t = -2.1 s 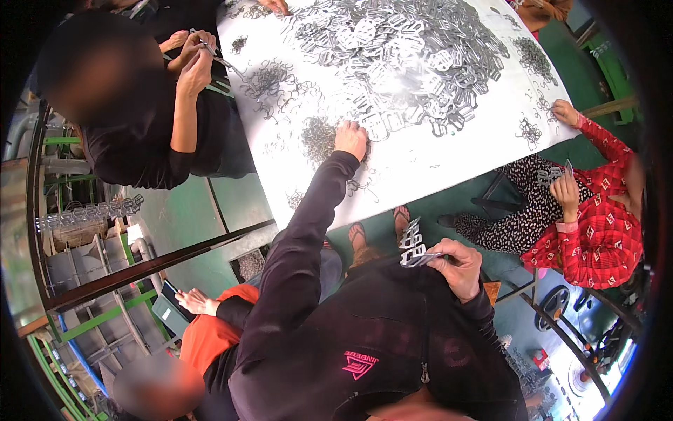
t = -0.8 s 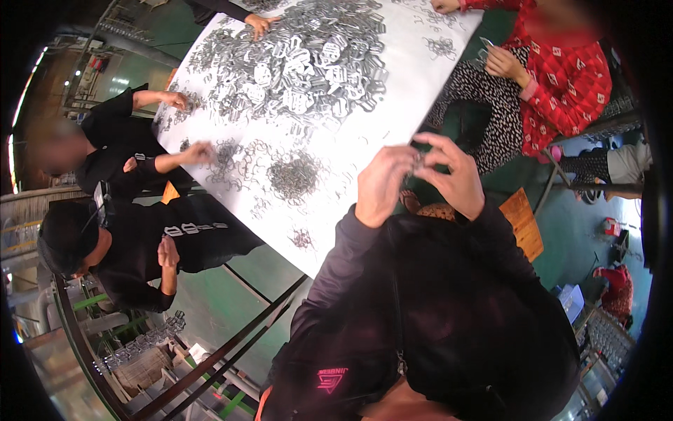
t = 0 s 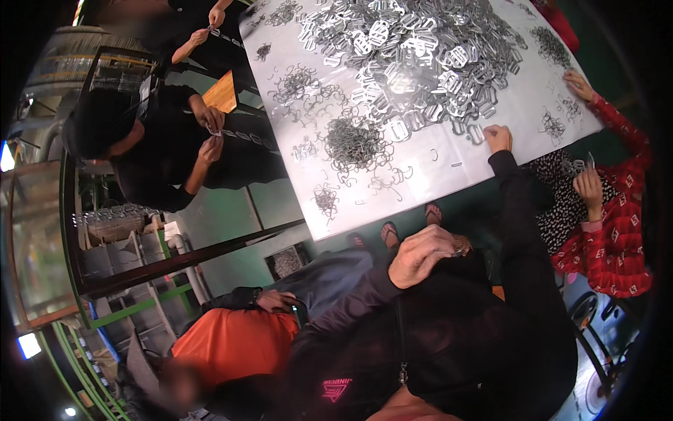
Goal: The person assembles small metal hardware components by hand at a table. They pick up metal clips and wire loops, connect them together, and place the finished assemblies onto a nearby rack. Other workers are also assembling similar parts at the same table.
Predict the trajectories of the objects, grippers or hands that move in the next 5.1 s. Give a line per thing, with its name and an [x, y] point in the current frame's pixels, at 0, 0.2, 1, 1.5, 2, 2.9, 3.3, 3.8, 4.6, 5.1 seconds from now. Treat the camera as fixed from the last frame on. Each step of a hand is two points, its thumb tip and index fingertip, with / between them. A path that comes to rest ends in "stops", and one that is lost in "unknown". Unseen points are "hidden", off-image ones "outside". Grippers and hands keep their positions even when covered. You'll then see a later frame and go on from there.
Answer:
chain of linked metal buckles: [459, 249] [451, 248] [457, 246] [459, 222] [441, 220] [435, 230] [443, 229] [435, 211] [427, 209] [433, 216]
slotted metal buckle: [475, 134] [475, 134] [483, 161] [470, 205] [459, 229] [442, 233] [440, 216] hidden hidden hidden
left hand: [449, 252]/[449, 251] [442, 250]/[444, 247] [448, 246]/[451, 243] [456, 226]/[458, 219] [393, 180]/[392, 174] [385, 157]/[385, 153] [436, 230]/[437, 226] [431, 239]/[430, 235] [429, 232]/[429, 229] [430, 241]/[429, 236]
right hand: [484, 134]/[487, 129] [491, 130]/[489, 122] [492, 161]/[486, 152] [475, 218]/[478, 202] [463, 232]/[464, 221] [453, 238]/[452, 228] [447, 232]/[447, 222] [460, 162]/[455, 156] [492, 157]/[494, 152] [495, 113]/[503, 109]

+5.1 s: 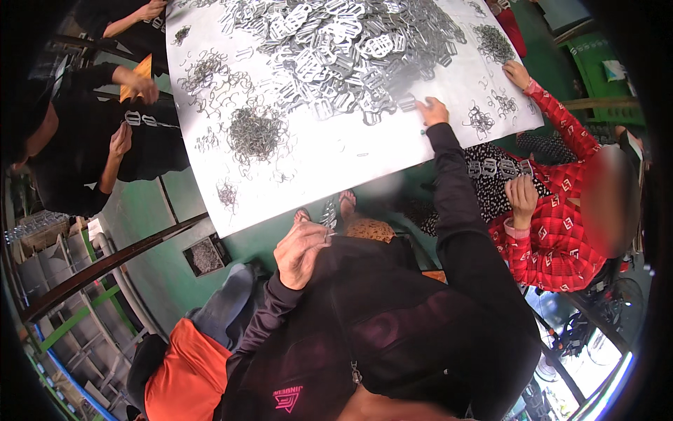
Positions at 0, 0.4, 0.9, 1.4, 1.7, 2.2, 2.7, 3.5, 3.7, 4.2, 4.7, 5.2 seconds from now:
chain of linked metal buckles: [330, 216] [336, 212] [358, 232] [328, 249] [337, 245] [348, 244] [347, 229] [372, 233] [365, 233] [335, 244] [323, 258] [331, 250]
slotted metal buckle: [408, 103] [414, 113] [400, 172] [351, 222] [348, 232] [357, 236] [372, 241] [386, 224] hidden hidden hidden hidden
left hand: [328, 241]/[326, 237] [349, 242]/[351, 237] [355, 231]/[358, 227] [331, 246]/[335, 242] [337, 250]/[339, 246] [341, 246]/[342, 235] [296, 133]/[296, 129] [376, 224]/[379, 221] [366, 232]/[367, 228] [326, 254]/[325, 252] [319, 263]/[319, 260] [325, 247]/[326, 245]
right hand: [416, 103]/[426, 99] [413, 113]/[423, 109] [402, 183]/[406, 169] [358, 228]/[375, 204] [359, 238]/[371, 217] [369, 243]/[380, 225] [382, 255]/[392, 245] [390, 233]/[395, 222] [366, 236]/[373, 224] [381, 120]/[399, 107] [380, 89]/[386, 86] [364, 169]/[361, 154]

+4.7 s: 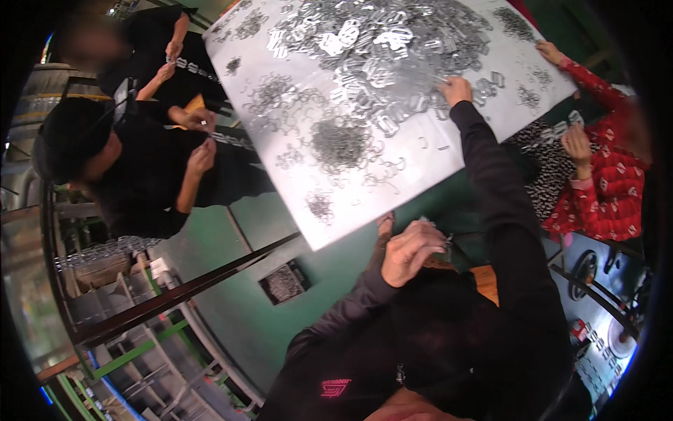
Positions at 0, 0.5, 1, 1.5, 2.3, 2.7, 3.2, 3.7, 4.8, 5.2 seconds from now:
chain of linked metal buckles: [442, 242] [445, 234] [455, 221] [451, 224] [442, 229] [444, 232] [475, 229] [481, 229] [425, 228] [433, 236]
slotted metal buckle: hidden [452, 151] [467, 201] [473, 207] [476, 221] [476, 223] [485, 216] hidden hidden hidden
slotted metal buckle: hidden hidden hidden hidden hidden hidden hidden hidden [461, 104] [461, 123]
left hand: [437, 248]/[439, 244] [439, 233]/[441, 230] [454, 221]/[455, 216] [448, 226]/[449, 213] [365, 138]/[360, 133] [349, 135]/[345, 131] [479, 220]/[482, 212] [485, 221]/[484, 221] [432, 258]/[434, 256] [430, 242]/[436, 241]
right hand: [439, 87]/[444, 84] [458, 155]/[451, 141] [473, 206]/[469, 195] [478, 215]/[479, 201] [483, 229]/[486, 216] [489, 231]/[491, 214] [489, 222]/[490, 208] [511, 227]/[511, 202] [440, 111]/[457, 97] [465, 119]/[465, 119]

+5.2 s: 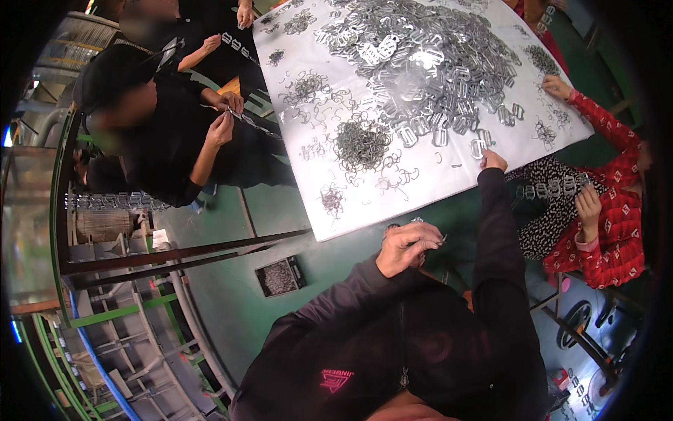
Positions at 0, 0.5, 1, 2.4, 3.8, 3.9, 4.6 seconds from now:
chain of linked metal buckles: [433, 238] [439, 229] [460, 217] [443, 229] outside outside outside
slotted metal buckle: [478, 148] [466, 189] [470, 203] [460, 233] hidden hidden hidden
left hand: [430, 243]/[435, 243] [439, 225]/[444, 224] [454, 222]/[457, 218] [421, 135]/[419, 135] [556, 322]/[550, 323] [558, 315]/[553, 315] [554, 326]/[550, 322]
right hand: [482, 146]/[483, 145] [473, 194]/[472, 179] [478, 213]/[486, 202] [472, 246]/[475, 237] unknown

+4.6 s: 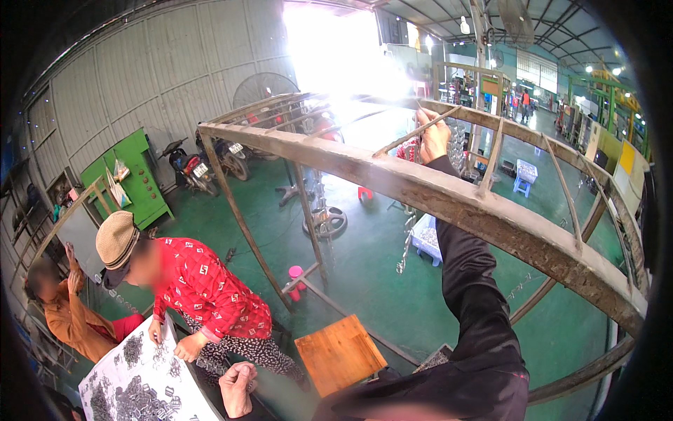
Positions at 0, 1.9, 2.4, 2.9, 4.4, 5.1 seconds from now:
left hand: [244, 366]/[249, 366] outside outside outside outside outside

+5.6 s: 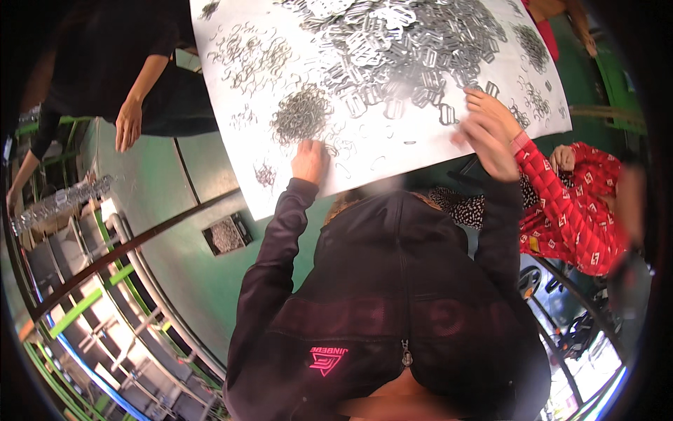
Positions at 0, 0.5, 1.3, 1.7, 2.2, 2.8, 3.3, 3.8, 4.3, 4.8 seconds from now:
slotted metal buckle: hidden hidden [403, 122] [406, 124] [416, 139] [426, 153] [457, 140] [415, 106] [341, 62] [414, 70]
slotted metal buckle: hidden hidden hidden [453, 115] [453, 115] [451, 107] [455, 125] [432, 78] [335, 8] [432, 22]
wooden-topped metal stool: [460, 272] [460, 272] [460, 272] [460, 272] [460, 272] hidden hidden hidden [433, 283] [431, 281]
left hand: [326, 154]/[321, 148] [303, 141]/[301, 137] [317, 137]/[318, 134] [394, 125]/[394, 121] [413, 131]/[413, 128] [421, 160]/[419, 155] [450, 148]/[444, 141] [410, 157]/[370, 140] [413, 270]/[401, 267] [425, 264]/[418, 261]
right hand: [472, 127]/[463, 135] [406, 120]/[387, 100] [407, 120]/[402, 109] [415, 129]/[415, 120] [426, 145]/[427, 120] [446, 111]/[447, 99] [463, 136]/[465, 115] [445, 84]/[437, 64] [348, 28]/[337, 10] [431, 33]/[432, 10]

